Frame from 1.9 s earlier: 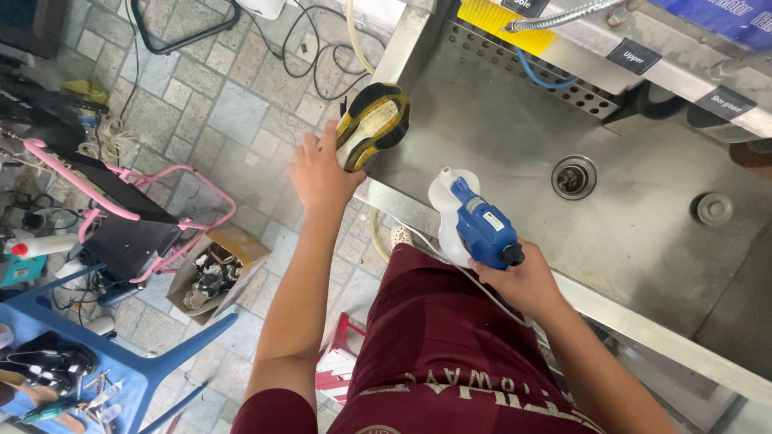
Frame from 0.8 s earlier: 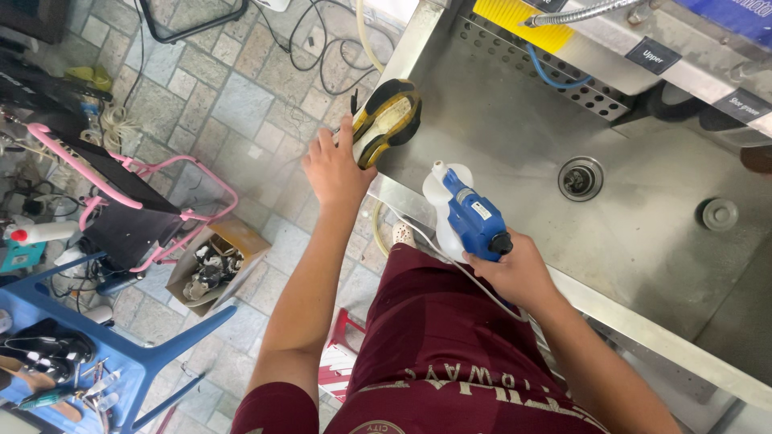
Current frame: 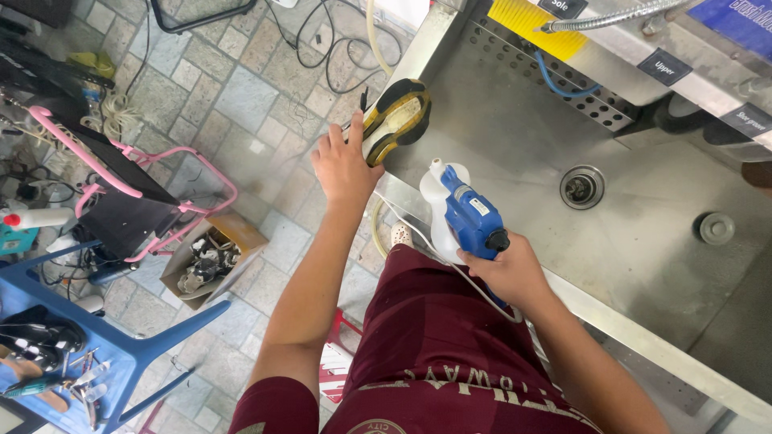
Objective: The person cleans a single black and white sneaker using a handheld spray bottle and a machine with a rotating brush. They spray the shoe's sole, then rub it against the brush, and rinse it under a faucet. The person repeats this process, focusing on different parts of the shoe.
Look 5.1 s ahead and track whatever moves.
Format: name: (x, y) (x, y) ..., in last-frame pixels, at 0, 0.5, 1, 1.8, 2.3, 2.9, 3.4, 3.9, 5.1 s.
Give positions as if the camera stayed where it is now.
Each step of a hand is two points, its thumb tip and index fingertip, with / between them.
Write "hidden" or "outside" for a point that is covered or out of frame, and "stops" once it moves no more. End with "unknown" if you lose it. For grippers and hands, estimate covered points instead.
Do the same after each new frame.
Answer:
blue spray gun with white bottle: (463, 211) (462, 211) (462, 211) (468, 213) (487, 209) (485, 210) (480, 213) (489, 211) (489, 208)
right hand: (461, 256)/(470, 249) (459, 255)/(469, 248) (460, 254)/(469, 244) (463, 257)/(472, 252) (479, 250)/(487, 251) (477, 252)/(482, 249) (475, 256)/(481, 251) (480, 251)/(488, 245) (482, 254)/(489, 238)

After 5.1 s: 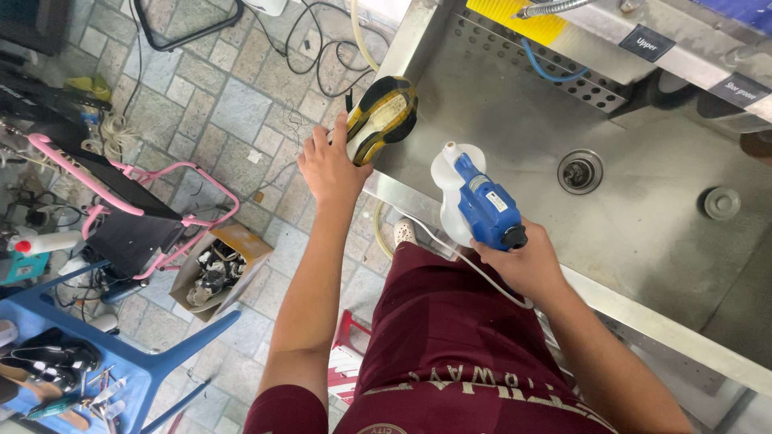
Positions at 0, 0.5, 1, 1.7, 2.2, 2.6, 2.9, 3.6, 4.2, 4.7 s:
black sneaker with white and yellow sole: (380, 121) (380, 121) (379, 120) (379, 120) (380, 121) (379, 120) (380, 120) (364, 128) stops
blue spray gun with white bottle: (479, 200) (487, 197) (488, 194) (483, 192) (461, 208) (466, 203) (451, 209) (477, 227) (455, 227) (444, 227)
right hand: (476, 247)/(482, 230) (479, 243)/(485, 238) (480, 239)/(486, 234) (476, 237)/(482, 238) (461, 256)/(468, 249) (465, 251)/(469, 231) (451, 257)/(456, 240) (472, 270)/(471, 249) (455, 272)/(451, 251) (447, 270)/(448, 255)

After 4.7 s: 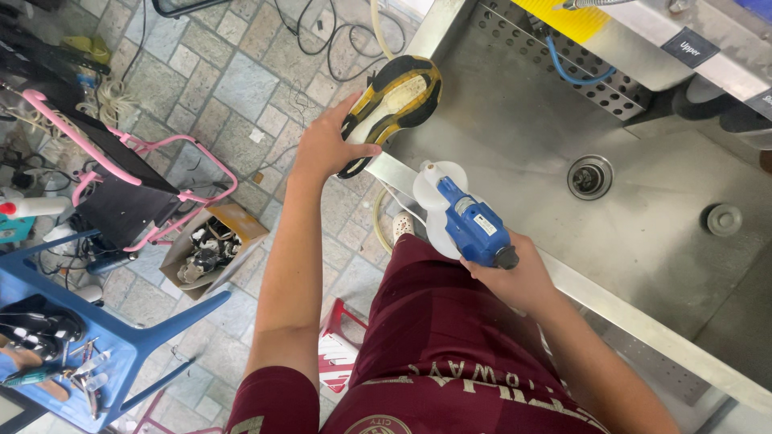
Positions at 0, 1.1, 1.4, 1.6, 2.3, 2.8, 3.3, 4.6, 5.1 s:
black sneaker with white and yellow sole: (390, 111) (389, 113) (388, 118) (389, 116) (390, 92) (404, 92) (403, 92) (382, 167) (390, 185)
blue spray gun with white bottle: (464, 218) (476, 220) (475, 227) (477, 230) (520, 232) (527, 220) (528, 213) hidden hidden
left hand: (379, 155)/(359, 90) (355, 115)/(356, 99) (364, 117)/(359, 101) (366, 117)/(363, 101) (413, 127)/(405, 103) (432, 124)/(421, 102) (432, 127)/(421, 104) (345, 190)/(381, 145) (351, 176)/(382, 146)
right hand: (464, 263)/(466, 247) (475, 265)/(477, 244) (475, 269)/(479, 252) (478, 273)/(479, 255) (509, 272)/(514, 254) (518, 260)/(524, 240) (518, 256)/(524, 238) unknown

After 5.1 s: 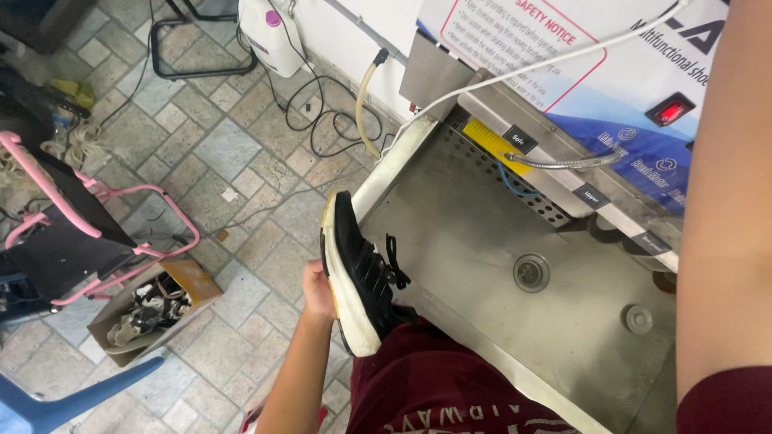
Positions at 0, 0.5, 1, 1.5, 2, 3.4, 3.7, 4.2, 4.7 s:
black sneaker with white and yellow sole: (359, 272) (430, 240) (551, 399) outside outside outside outside outside (621, 331)
left hand: (325, 261)/(356, 237) (397, 214)/(413, 194) (561, 361)/(568, 377) outside outside (529, 417)/(520, 414) (550, 358)/(540, 360) (544, 300)/(538, 301) (623, 326)/(621, 295)

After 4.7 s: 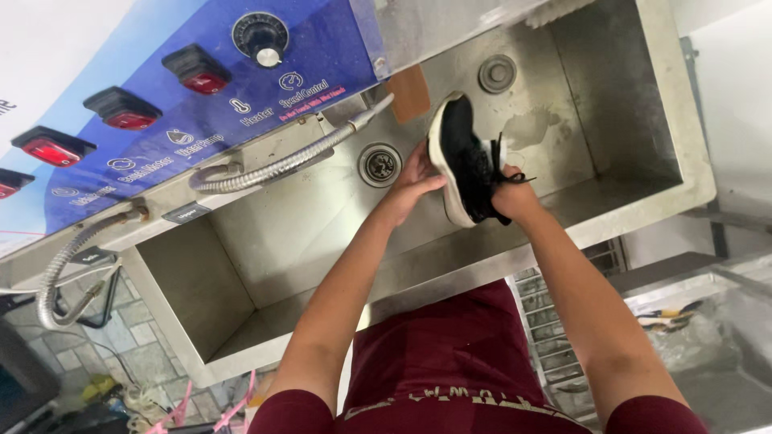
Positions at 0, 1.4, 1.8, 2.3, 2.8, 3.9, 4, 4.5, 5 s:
black sneaker with white and yellow sole: (466, 162) (459, 157) (458, 158) (470, 172) (470, 161) (504, 166) (496, 167) (441, 146) (437, 152)
left hand: (441, 182)/(427, 140) (398, 125)/(431, 116) (395, 126)/(435, 116) (407, 143)/(435, 130) (411, 138)/(436, 128) (457, 159)/(439, 125) (433, 150)/(434, 134) (378, 116)/(398, 108) (376, 102)/(395, 100)
right hand: (491, 185)/(483, 176) (486, 178)/(472, 165) (483, 165)/(473, 160) (501, 185)/(488, 181) (504, 177)/(523, 175) (548, 180)/(556, 179) (531, 179)/(545, 181) (459, 139)/(456, 117) (459, 133)/(457, 114)

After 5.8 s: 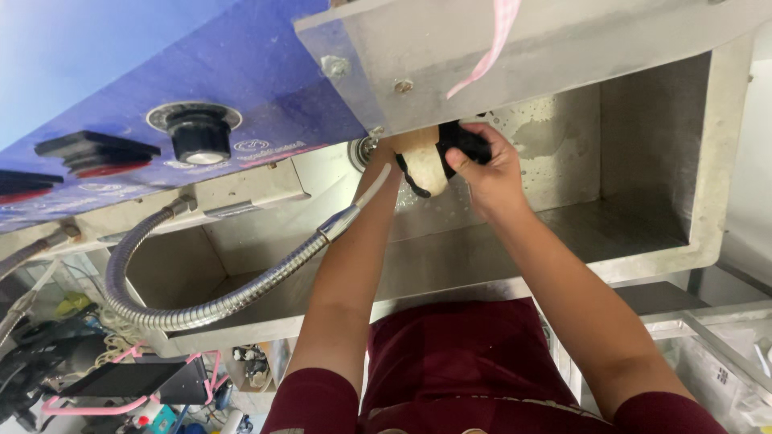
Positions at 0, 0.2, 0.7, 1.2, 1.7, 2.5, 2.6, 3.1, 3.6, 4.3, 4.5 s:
black sneaker with white and yellow sole: (439, 157) (439, 158) (469, 138) (434, 163) (431, 160) (452, 193) (461, 186) (459, 192) (449, 192) (448, 194) (454, 196)
left hand: (396, 84)/(420, 89) (414, 110)/(435, 119) (435, 167)/(428, 140) (445, 192)/(417, 131) (438, 192)/(411, 121) (432, 159)/(434, 135) (431, 150)/(438, 135) (431, 144)/(431, 126) (437, 150)/(428, 125) (441, 162)/(419, 128) (446, 175)/(420, 137)
right hand: (449, 152)/(457, 128) (448, 138)/(463, 125) (494, 93)/(505, 74) (460, 126)/(468, 125) (454, 124)/(462, 122) (437, 129)/(458, 82) (435, 121)/(453, 78) (442, 121)/(450, 86) (448, 117)/(456, 88) (449, 123)/(456, 110) (450, 133)/(459, 124)

